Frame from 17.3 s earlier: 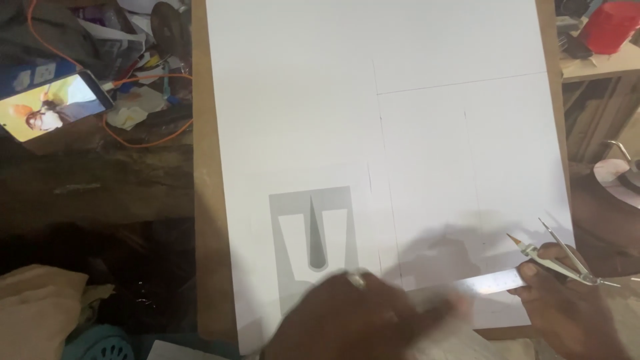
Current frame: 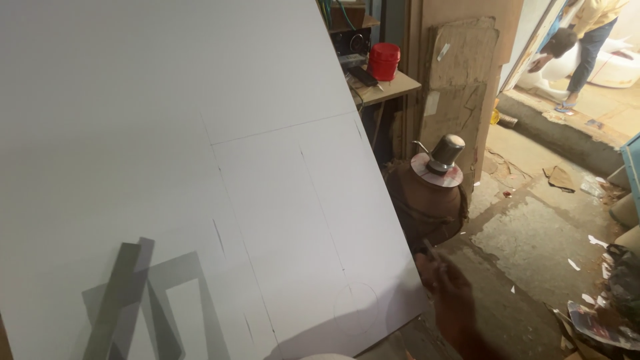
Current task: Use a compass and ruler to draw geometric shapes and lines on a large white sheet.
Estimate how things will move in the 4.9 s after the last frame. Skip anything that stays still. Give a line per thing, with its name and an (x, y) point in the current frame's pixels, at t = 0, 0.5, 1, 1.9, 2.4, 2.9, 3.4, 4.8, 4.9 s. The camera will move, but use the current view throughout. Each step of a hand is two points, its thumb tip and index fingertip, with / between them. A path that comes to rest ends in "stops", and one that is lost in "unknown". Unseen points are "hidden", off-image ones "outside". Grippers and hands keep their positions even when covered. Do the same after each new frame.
steel ruler: hidden hidden (181, 333) (326, 278) (330, 275) (330, 268) (330, 269) (323, 268) (323, 268)
metal drawing compass with pencil: (436, 265) (430, 263) (420, 261) (418, 250) (415, 239) (415, 236) (414, 232) (422, 214) (422, 214)
large white sheet: (195, 175) (194, 175) (215, 186) (245, 229) stops
right hand: (440, 262)/(430, 256) (425, 266)/(417, 258) (422, 269)/(418, 257) (413, 261)/(415, 247) (410, 251)/(412, 239) (409, 242)/(409, 232) (407, 239)/(407, 233) (403, 220)/(401, 218) (405, 219)/(403, 218)

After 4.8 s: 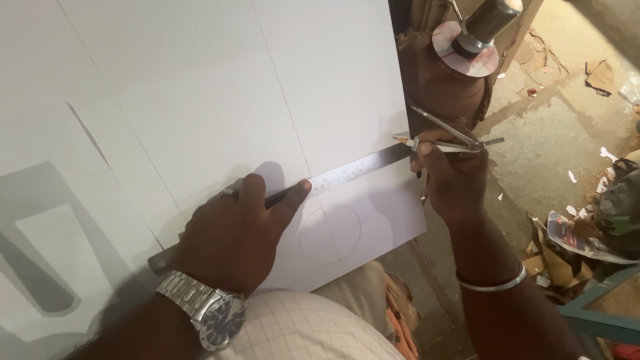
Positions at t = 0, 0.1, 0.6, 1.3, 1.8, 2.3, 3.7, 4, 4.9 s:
metal drawing compass with pencil: (453, 139) (453, 138) (444, 142) (441, 143) (441, 143) (441, 143) (447, 146) (445, 146) (440, 149)
right hand: (422, 144)/(420, 140) (424, 143)/(422, 141) (418, 147)/(416, 150) (416, 149)/(416, 151) (416, 149)/(416, 151) (415, 150)/(416, 150) (420, 149)/(417, 151) (420, 151)/(417, 151) (414, 153)/(412, 157)

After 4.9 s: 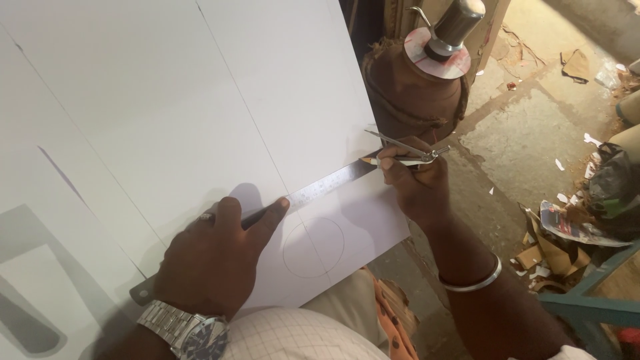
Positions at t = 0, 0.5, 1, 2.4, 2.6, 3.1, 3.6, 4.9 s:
steel ruler: (268, 212) (269, 211) (172, 217) (299, 120) (296, 107) (300, 100) (323, 104) (324, 105)
metal drawing compass with pencil: (408, 153) (424, 149) (413, 206) (387, 218) (385, 215) (346, 238) (355, 231) (360, 228)
large white sheet: (175, 148) (175, 148) (152, 132) (47, 99) (46, 98) (52, 79) stops
left hand: (250, 237)/(281, 200) (248, 239)/(281, 200) (140, 248)/(128, 240) (292, 134)/(304, 104) (301, 133)/(301, 100) (344, 118)/(301, 80) (339, 152)/(308, 53) (338, 161)/(307, 46)
right hand: (384, 160)/(383, 163) (396, 156)/(389, 155) (401, 206)/(402, 196) (372, 226)/(386, 203) (371, 224)/(383, 202) (332, 239)/(335, 224) (345, 236)/(346, 219) (350, 231)/(352, 221)

